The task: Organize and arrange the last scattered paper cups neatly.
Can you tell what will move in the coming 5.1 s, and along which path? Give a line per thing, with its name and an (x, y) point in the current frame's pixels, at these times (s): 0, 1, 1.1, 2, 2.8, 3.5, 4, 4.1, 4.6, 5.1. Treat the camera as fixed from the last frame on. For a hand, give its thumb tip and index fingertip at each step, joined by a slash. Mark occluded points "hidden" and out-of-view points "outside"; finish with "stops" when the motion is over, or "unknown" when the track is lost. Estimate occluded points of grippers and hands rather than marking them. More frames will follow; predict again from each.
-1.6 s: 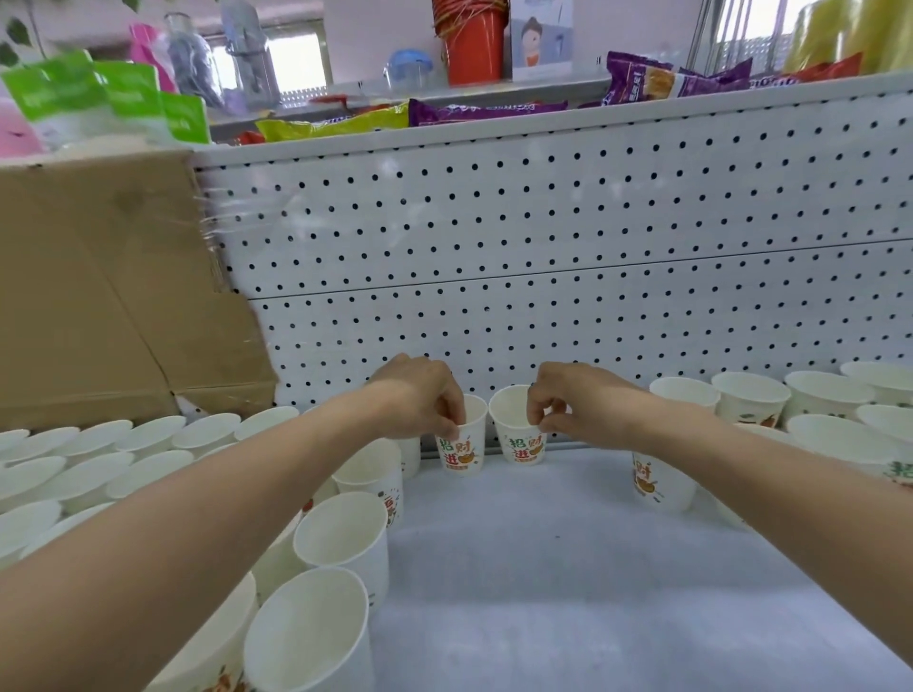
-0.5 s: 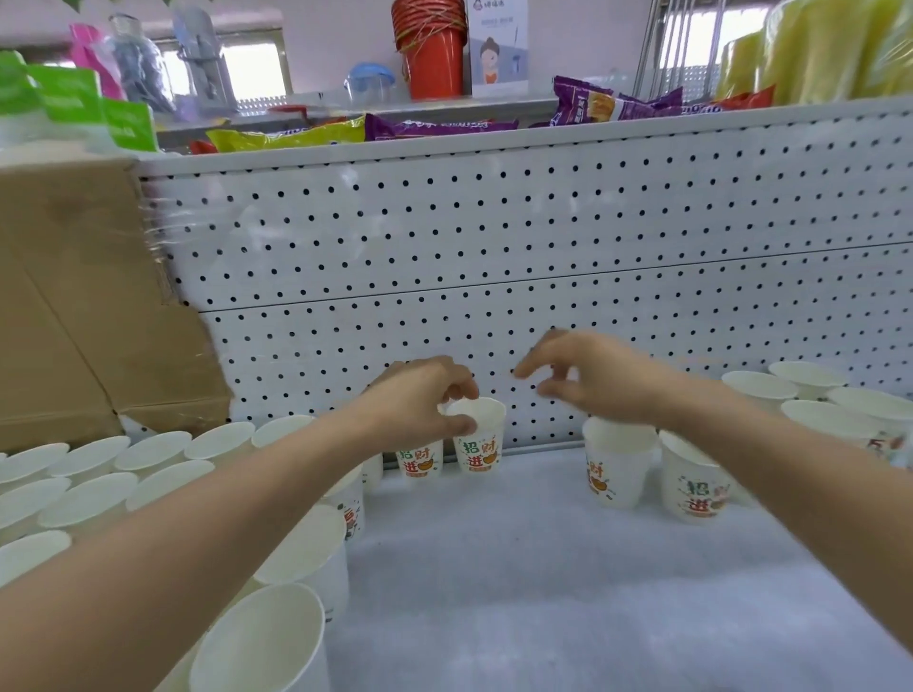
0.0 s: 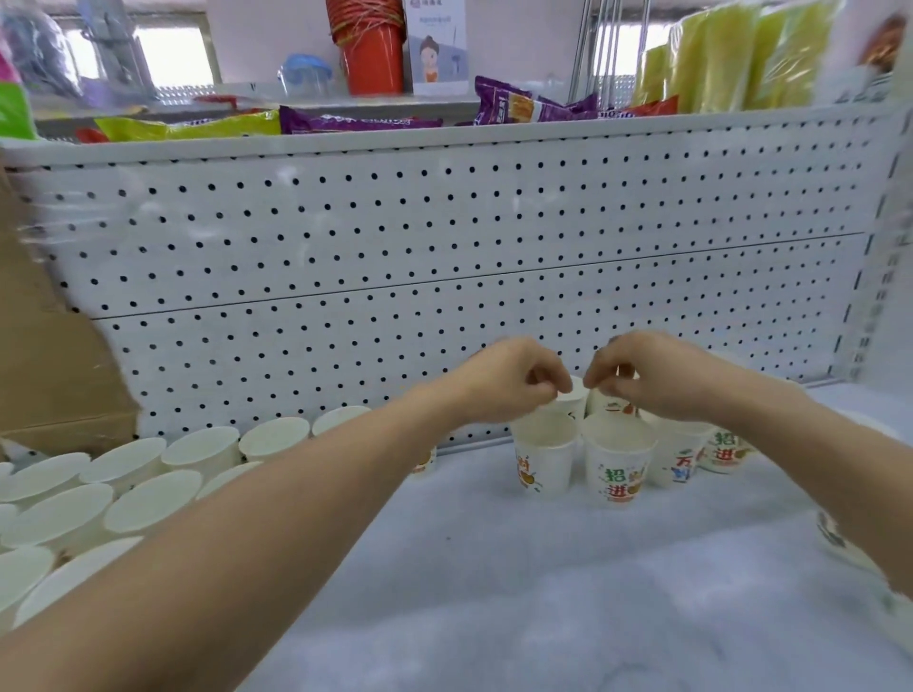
paper cup with green and red lettering: (544, 452) (472, 434) (471, 420) stops
paper cup with orange fruit print: (568, 398) (524, 417) stops
paper cup with green and red lettering: (619, 459) (619, 459) (619, 459) (389, 515) (347, 511) (325, 502) (342, 509) stops
paper cup with orange fruit print: (679, 449) (679, 449) (679, 449) (466, 512) (419, 495) (401, 486) stops
paper cup with orange fruit print: hidden hidden hidden hidden hidden hidden outside outside outside (899, 600)
left hand: (550, 386)/(569, 389) (511, 404)/(485, 389) (543, 378)/(515, 371) (381, 526)/(389, 516) (352, 516)/(356, 447) (328, 505)/(337, 440) (481, 564)/(472, 434) (644, 643)/(603, 476) outside outside/(858, 504)
right hand: (598, 385)/(583, 388) (535, 398)/(520, 386) (570, 360)/(555, 350) (448, 508)/(443, 503) (409, 503)/(419, 403) (379, 502)/(410, 403) (522, 535)/(521, 447) (632, 554)/(622, 475) outside outside

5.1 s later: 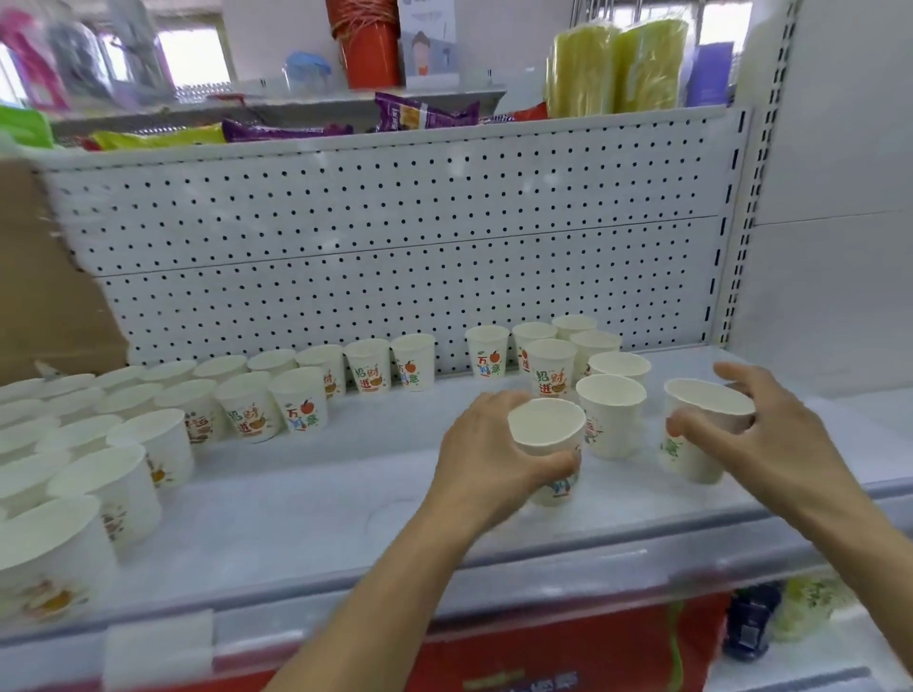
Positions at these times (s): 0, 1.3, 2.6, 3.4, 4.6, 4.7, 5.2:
paper cup with orange fruit print: (548, 449) (354, 394) (351, 385) stops
paper cup with orange fruit print: (702, 429) (401, 384) stops
paper cup with red lettering: (611, 414) (611, 414) (624, 412) (533, 430) (240, 456) (239, 457) (231, 455)
paper cup with red lettering: (619, 367) (619, 367) (604, 367) (477, 397) (319, 444) (310, 444) (294, 450)
left hand: (577, 453)/(539, 393) (362, 394)/(360, 355) (649, 435)/(585, 366) (562, 433)/(493, 356) (217, 478)/(260, 412) (213, 480)/(264, 414) (235, 451)/(235, 407)
right hand: (671, 423)/(705, 364) (377, 384)/(392, 339) (587, 370)/(617, 348) (485, 380)/(506, 402) (297, 460)/(315, 398) (285, 465)/(313, 397) (266, 446)/(285, 381)

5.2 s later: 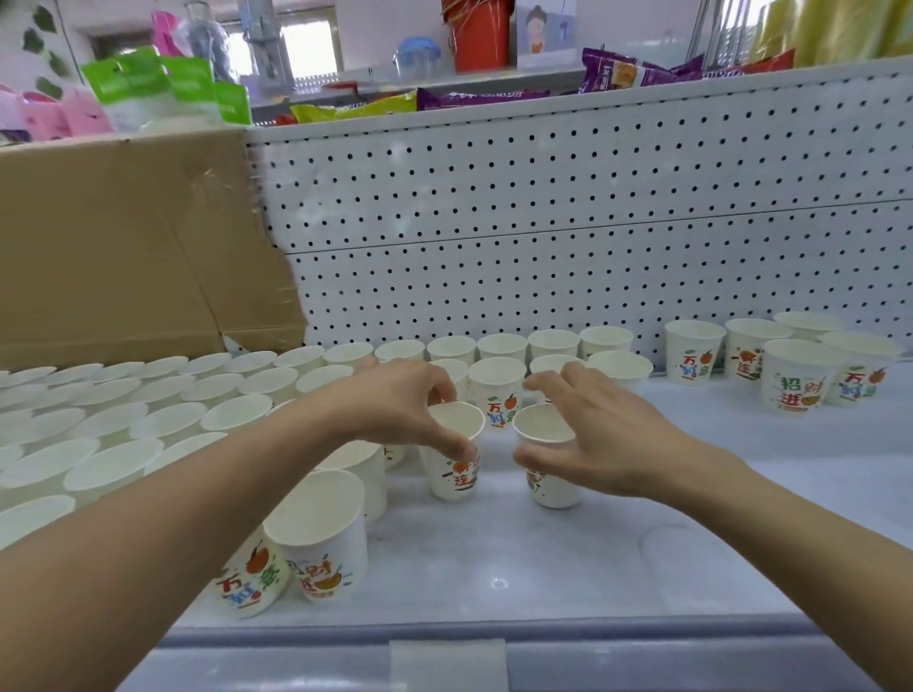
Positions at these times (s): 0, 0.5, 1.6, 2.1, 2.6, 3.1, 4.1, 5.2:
paper cup with orange fruit print: (693, 351) (693, 351) (693, 351) (693, 351) (693, 351) (693, 351) (707, 351) (684, 414)
paper cup with green and red lettering: (797, 375) (797, 375) hidden hidden hidden hidden (799, 373) (797, 415)
paper cup with red lettering: (452, 451) (441, 442) hidden hidden hidden hidden (443, 428) (443, 428)
paper cup with red lettering: (551, 455) (522, 435) (476, 431) stops
paper cup with orange fruit print: (251, 571) (251, 571) (193, 570) (159, 588) stops
left hand: (481, 449)/(457, 397) (464, 443)/(453, 388) (212, 596)/(228, 542) (201, 516)/(231, 484) (201, 451)/(250, 475) (275, 419)/(305, 403) (714, 343)/(708, 344) (732, 420)/(700, 366)
right hand: (515, 447)/(519, 373) (498, 450)/(501, 393) (317, 563)/(315, 538) (297, 485)/(300, 470) (356, 468)/(330, 469) (369, 444)/(337, 412) (825, 368)/(811, 360) (799, 413)/(762, 346)

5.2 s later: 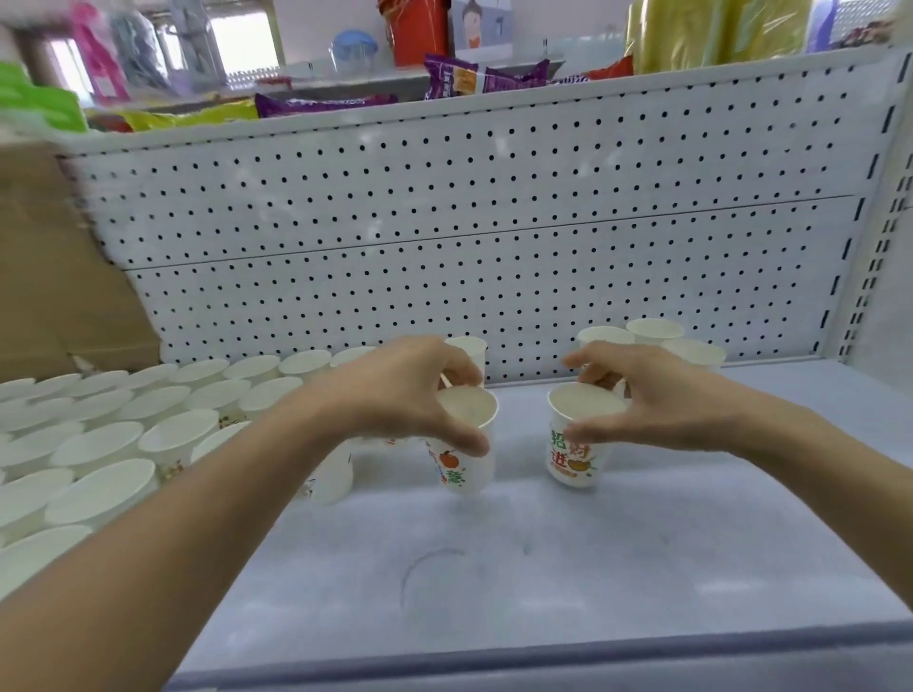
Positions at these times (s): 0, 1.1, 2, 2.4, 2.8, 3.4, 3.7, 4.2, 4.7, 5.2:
paper cup with orange fruit print: (464, 438) (386, 447) stops
paper cup with red lettering: (603, 341) (603, 341) (625, 375) (550, 479) (236, 556) (170, 567) (180, 545) (172, 515) stops
paper cup with red lettering: (655, 332) (655, 332) (655, 332) (655, 332) (655, 332) (655, 332) (655, 332) (655, 332) (649, 350) (621, 378)
paper cup with green and red lettering: (581, 434) (459, 440) stops
paper cup with orange fruit print: (693, 354) (693, 354) (712, 383) (652, 470) (291, 593) (244, 564) (262, 536) (290, 512) stops
left hand: (489, 447)/(484, 387) (493, 367)/(461, 324) (660, 356)/(614, 322) (599, 459)/(544, 393) (275, 541)/(233, 475) (174, 551)/(196, 528) (181, 523)/(208, 501) (449, 448)/(452, 384) (600, 384)/(588, 343) (457, 410)/(458, 389)
right hand: (563, 435)/(554, 364) (514, 386)/(531, 338) (678, 381)/(698, 331) (618, 449)/(635, 374) (283, 573)/(348, 447) (283, 552)/(290, 523) (291, 523)/(303, 494) (524, 413)/(527, 392) (637, 351)/(680, 302) (603, 363)/(629, 320)

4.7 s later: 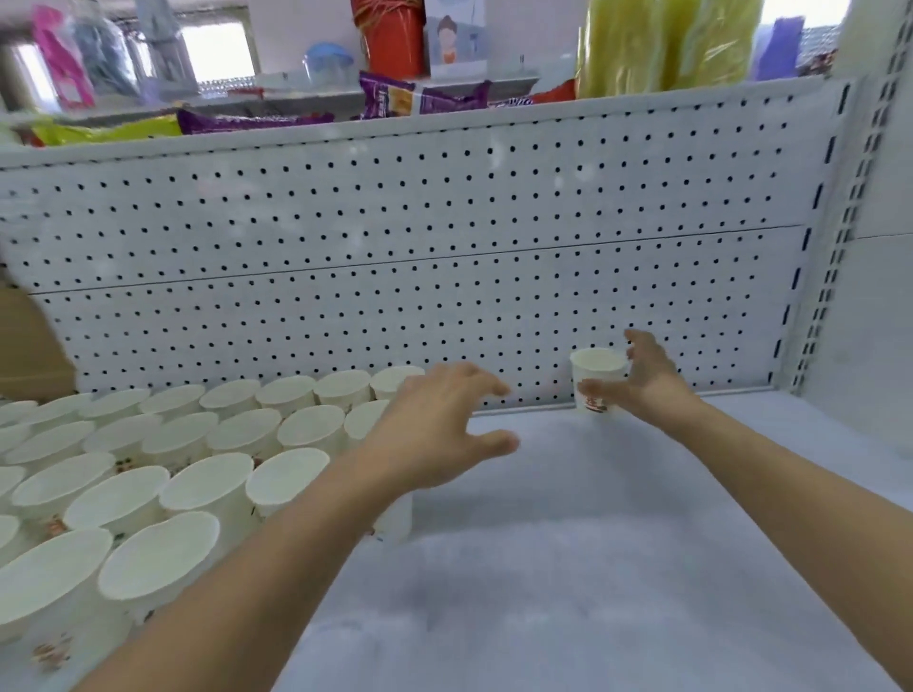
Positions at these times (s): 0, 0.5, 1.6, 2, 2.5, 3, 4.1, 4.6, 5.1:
paper cup with red lettering: (598, 381) (563, 413) (105, 647) outside outside outside hidden hidden hidden
paper cup with green and red lettering: (391, 511) (391, 511) (391, 511) (354, 496) (77, 684) outside (104, 691) outside outside
paper cup with orange fruit print: (367, 421) (367, 421) (367, 421) (367, 421) (367, 421) (367, 421) (362, 451) (375, 455) (241, 617)
left hand: (522, 431)/(515, 383) (359, 464)/(366, 437) outside/(90, 562) outside outside outside outside outside outside
right hand: (579, 385)/(626, 333) (537, 401)/(569, 353) (337, 557)/(292, 499) (342, 524)/(346, 519) outside outside (352, 434)/(351, 436) (381, 450)/(376, 445) (256, 615)/(254, 619)

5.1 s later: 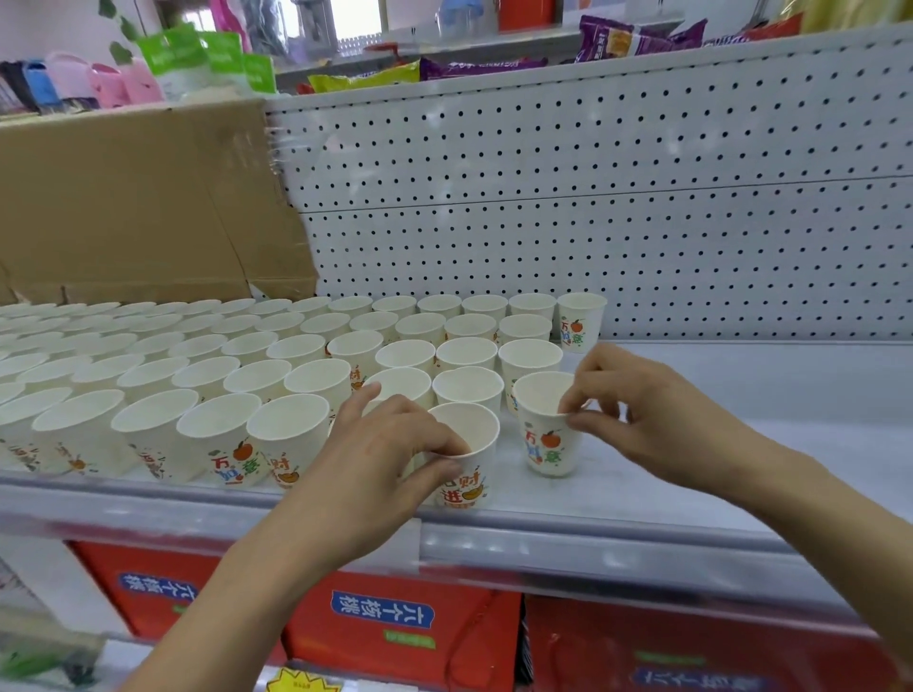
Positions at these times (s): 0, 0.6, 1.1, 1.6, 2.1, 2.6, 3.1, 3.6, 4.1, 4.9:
paper cup with orange fruit print: (579, 321) (579, 321) (578, 320) (602, 316) (545, 442) (532, 456) (541, 455) stops
paper cup with green and red lettering: (461, 455) (460, 453) (465, 479) (465, 479) (459, 454) stops
paper cup with orange fruit print: (549, 422) (542, 408) (542, 408) (536, 407) (525, 384) stops
left hand: (463, 461)/(471, 458) (482, 466)/(475, 444) (571, 395)/(562, 370) (538, 384)/(548, 380) (483, 463)/(480, 440) (474, 459)/(481, 454) (476, 480)/(481, 422) (472, 477)/(475, 392) (474, 477)/(468, 395) (465, 478)/(467, 418)
right hand: (566, 420)/(566, 421) (571, 351)/(565, 339) (592, 313)/(582, 300) (627, 309)/(621, 313) (587, 441)/(577, 446) (562, 466)/(544, 469) (564, 394)/(545, 368) (549, 281)/(524, 304) (553, 262)/(551, 286) (552, 316)/(524, 327)

